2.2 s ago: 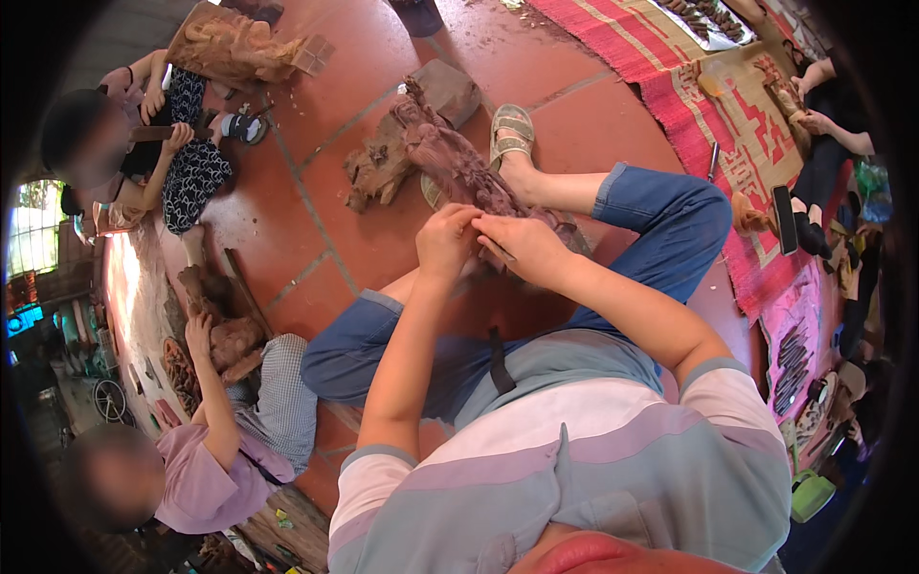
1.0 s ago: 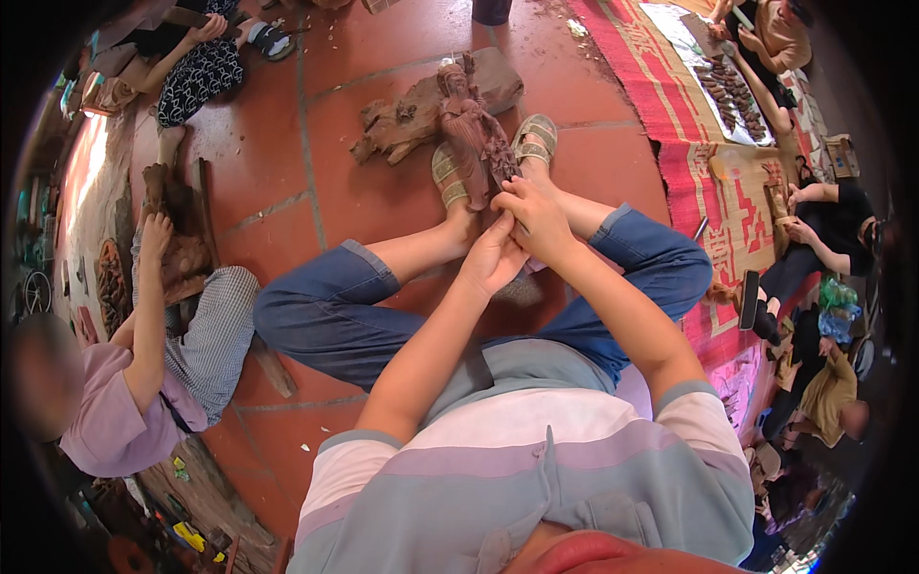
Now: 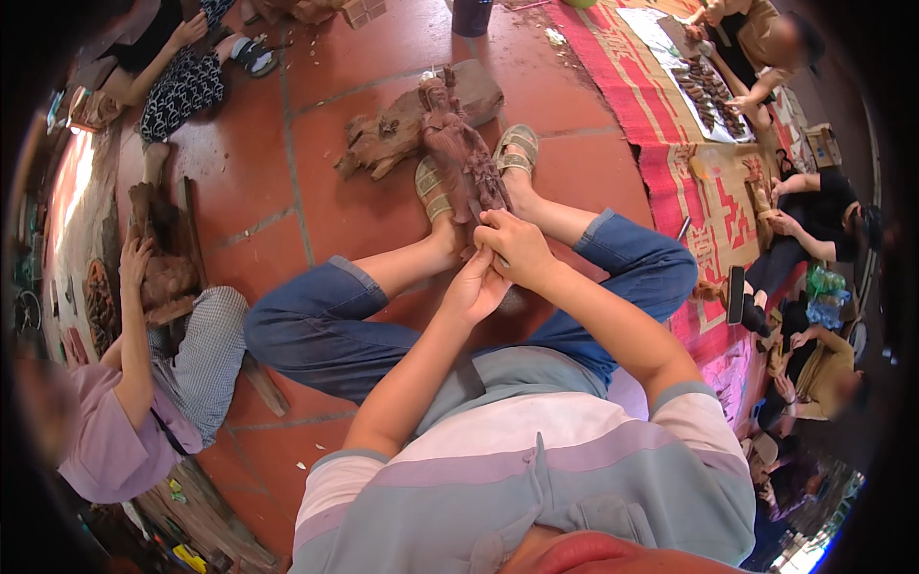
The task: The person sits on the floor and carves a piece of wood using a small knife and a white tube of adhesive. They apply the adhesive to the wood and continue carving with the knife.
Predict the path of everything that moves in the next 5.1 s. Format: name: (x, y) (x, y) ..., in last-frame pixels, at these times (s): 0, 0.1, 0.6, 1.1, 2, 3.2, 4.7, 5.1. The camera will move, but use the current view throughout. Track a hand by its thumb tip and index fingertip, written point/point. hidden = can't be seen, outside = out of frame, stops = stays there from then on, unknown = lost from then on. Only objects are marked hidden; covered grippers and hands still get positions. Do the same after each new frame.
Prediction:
flat metal carving knife: hidden hidden hidden (545, 281) (544, 275) (546, 275) outside outside
left hand: (483, 239)/(499, 227) (481, 227)/(496, 214) (487, 242)/(499, 232) (460, 160)/(449, 161) (461, 160)/(451, 166) (471, 182)/(459, 151) (301, 338)/(265, 327) (348, 345)/(364, 331)
right hand: (485, 244)/(485, 240) (484, 232)/(483, 228) (485, 244)/(484, 238) (538, 283)/(529, 276) (542, 277)/(533, 271) (541, 277)/(534, 269) outside outside

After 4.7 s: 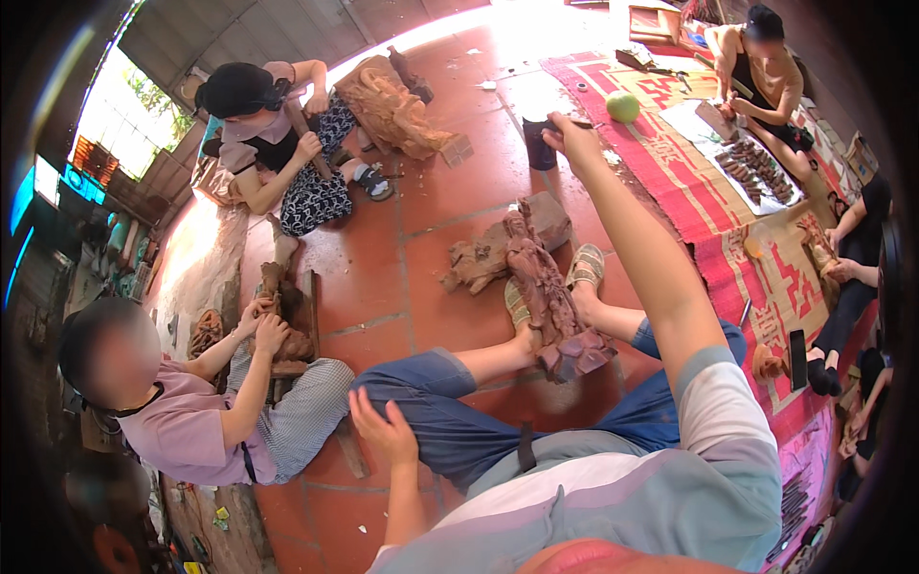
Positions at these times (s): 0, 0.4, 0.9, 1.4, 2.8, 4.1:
flat metal carving knife: (560, 125) (532, 97) (541, 106) (611, 330) (637, 327) (642, 341)
left hand: (396, 403)/(368, 389) (435, 429)/(450, 422) (440, 421)/(456, 414) (434, 426)/(452, 417) (475, 309)/(465, 292) (457, 131)/(428, 140)
right hand: (551, 115)/(548, 121) (528, 85)/(529, 90) (541, 91)/(538, 95) (609, 321)/(605, 316) (639, 318)/(636, 310) (634, 343)/(622, 348)

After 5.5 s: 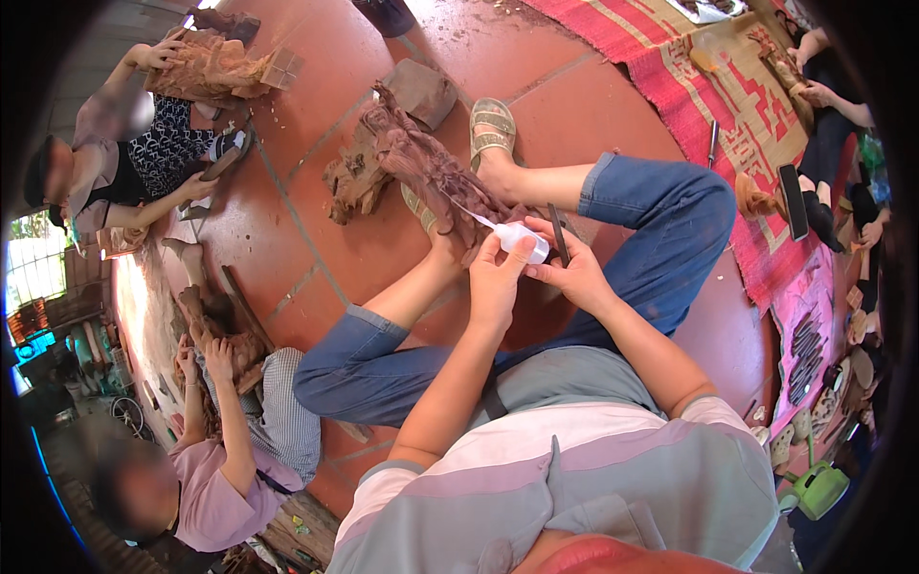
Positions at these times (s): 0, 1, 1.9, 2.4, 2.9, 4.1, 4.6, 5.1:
flat metal carving knife: (559, 237) (581, 208) (549, 185) (552, 173) (550, 174) (563, 171) (532, 156) hidden
small white glue bottle: (520, 241) (558, 198) (523, 189) (525, 180) (522, 182) (538, 177) (512, 174) (509, 175)
left hand: (522, 234)/(519, 222) (431, 185)/(429, 188) (438, 187)/(434, 188) stops
right hand: (528, 268)/(528, 220) (549, 209)/(549, 198) (517, 196)/(520, 188) (520, 185)/(523, 178) (518, 186)/(520, 180) (525, 178)/(530, 171) (497, 180)/(512, 168) (493, 182)/(510, 167)

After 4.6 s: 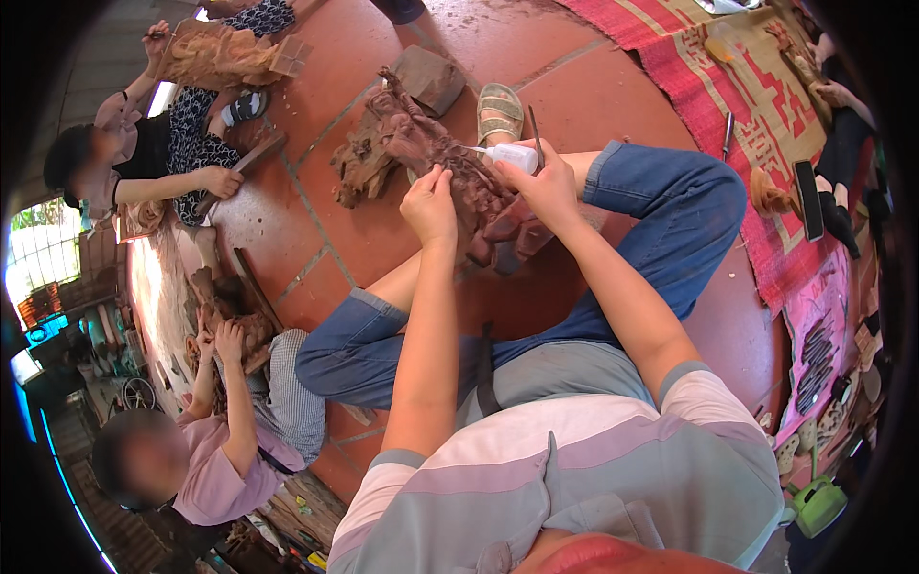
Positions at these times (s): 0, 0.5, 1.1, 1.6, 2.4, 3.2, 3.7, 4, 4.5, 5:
flat metal carving knife: (537, 141) hidden hidden (558, 200) (582, 225) (568, 252) (555, 261) (548, 263) (526, 260) (542, 237)
small white glue bottle: (513, 158) (510, 158) (508, 159) (526, 185) (485, 273) (515, 297) (513, 301) (514, 301) (516, 303) (511, 298)
left hand: (447, 172)/(436, 166) (446, 172)/(436, 166) (445, 171)/(435, 165) (468, 203)/(458, 186) (499, 279)/(483, 257) (526, 304)/(511, 285) (527, 309)/(513, 288) (527, 308)/(513, 289) (528, 305)/(519, 291) (525, 303)/(514, 284)
right hand: (500, 164)/(516, 152) (496, 166)/(515, 152) (494, 168)/(513, 148) (531, 186)/(530, 205) (565, 211)/(542, 223) (537, 262)/(536, 252) (525, 269)/(527, 261) (522, 269)/(525, 261) (510, 267)/(518, 263) (520, 261)/(527, 253)

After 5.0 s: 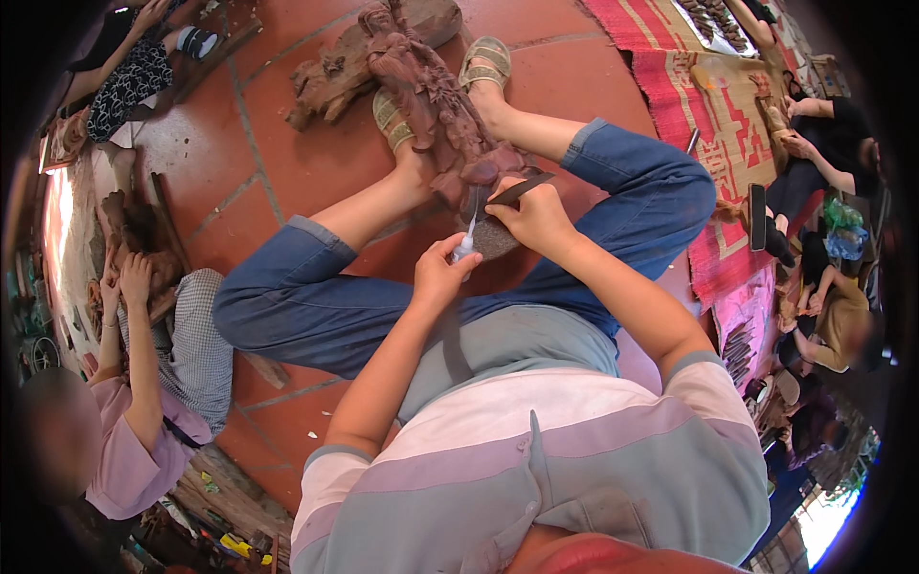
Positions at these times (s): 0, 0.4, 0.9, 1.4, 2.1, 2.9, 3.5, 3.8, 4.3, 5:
flat metal carving knife: (518, 189) (530, 196) (516, 230) (515, 194) (534, 188) (557, 180) (521, 205) (524, 199) (528, 189) (518, 205)
right hand: (491, 209)/(499, 203) (497, 209)/(502, 203) (492, 220)/(498, 218) (485, 202)/(495, 202) (475, 206)/(481, 204) (516, 186)/(513, 179) (491, 212)/(489, 201) (478, 231)/(473, 221) (496, 199)/(492, 190) (491, 212)/(489, 204)

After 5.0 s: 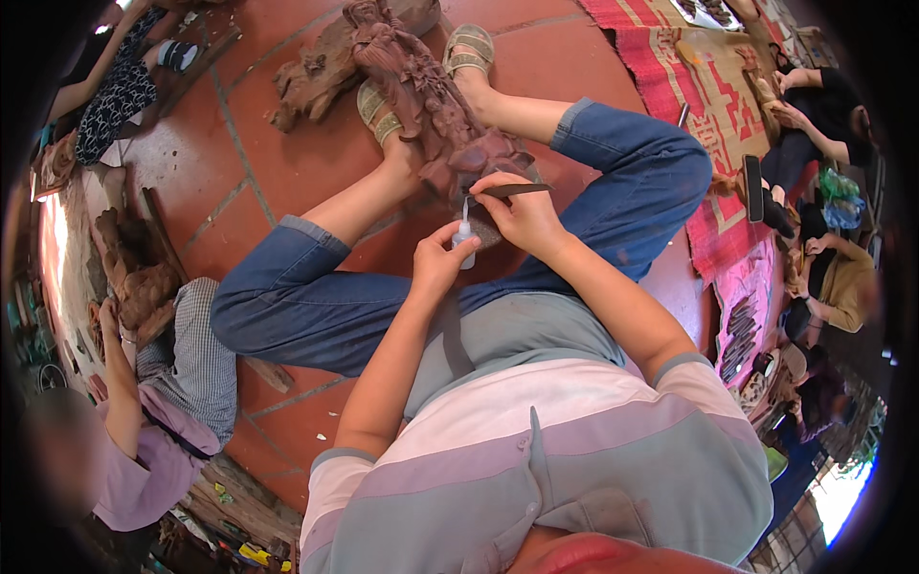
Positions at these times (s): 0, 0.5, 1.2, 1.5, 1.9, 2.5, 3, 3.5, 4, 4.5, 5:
flat metal carving knife: (510, 189) (531, 174) (560, 153) (521, 174) (528, 154) (507, 80) (504, 72) (506, 73) (517, 122) (510, 127) (509, 126)
small white glue bottle: (464, 244) (469, 245) (429, 203) (464, 166) (492, 136) (468, 86) (472, 82) (473, 83) (484, 98) (482, 105) (476, 104)
left hand: (476, 242)/(466, 228) (481, 242)/(475, 228) (442, 210)/(423, 179) (472, 176)/(453, 141) (483, 156)/(452, 113) (369, 177)/(364, 173) (369, 178)/(364, 173) (370, 179)/(365, 172) (387, 104)/(384, 87) (397, 95)/(394, 68) (400, 93)/(396, 69)
right hand: (483, 198)/(480, 190) (470, 210)/(466, 202) (552, 136)/(522, 155) (511, 165)/(481, 161) (521, 135)/(492, 131) (471, 86)/(483, 86) (471, 84)/(485, 78) (470, 83)/(484, 79) (502, 100)/(488, 102) (502, 103)/(479, 109) (498, 104)/(476, 110)

